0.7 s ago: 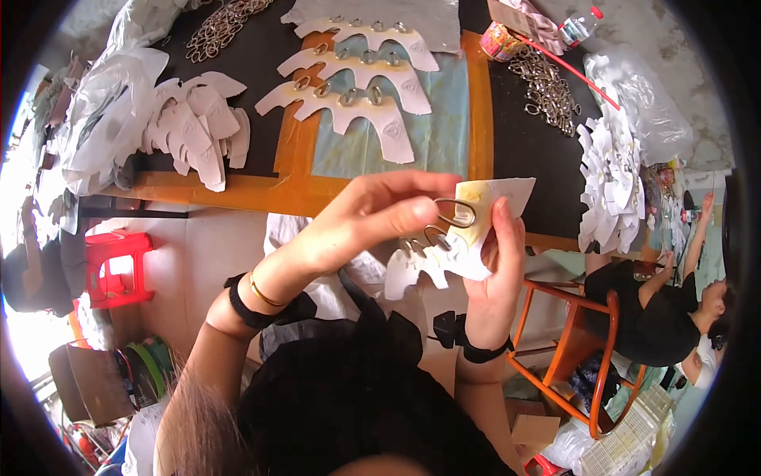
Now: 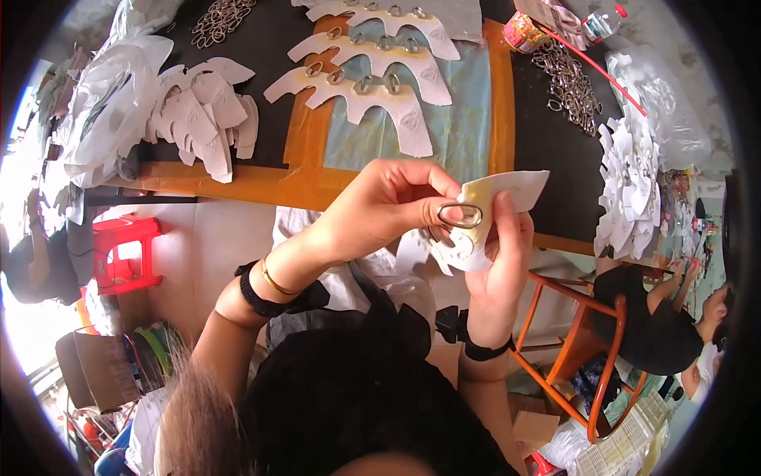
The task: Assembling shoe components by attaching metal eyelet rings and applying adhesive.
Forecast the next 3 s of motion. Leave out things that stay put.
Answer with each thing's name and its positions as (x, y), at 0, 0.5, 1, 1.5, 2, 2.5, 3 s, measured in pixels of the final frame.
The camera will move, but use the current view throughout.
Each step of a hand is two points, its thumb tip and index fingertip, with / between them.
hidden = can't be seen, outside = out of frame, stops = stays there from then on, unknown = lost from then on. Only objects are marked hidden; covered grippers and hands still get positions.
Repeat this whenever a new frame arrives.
white shoe upper piece with rings: (478, 221) (465, 229) (471, 165) (469, 155) (470, 166) (456, 174) (458, 186)
oval metal ring: (459, 215) (464, 204) (459, 167) (457, 176) (455, 176) (451, 175) (444, 182)
left hand: (457, 211)/(466, 206) (442, 190)/(452, 202) (434, 171)/(451, 172) (449, 190)/(451, 173) (446, 175)/(452, 177) (449, 173)/(442, 180) (445, 179)/(443, 178)
right hand: (512, 192)/(486, 196) (498, 183)/(472, 185) (460, 188)/(474, 180) (458, 185)/(474, 183) (463, 196)/(476, 195) (460, 191)/(480, 179) (466, 194)/(476, 193)

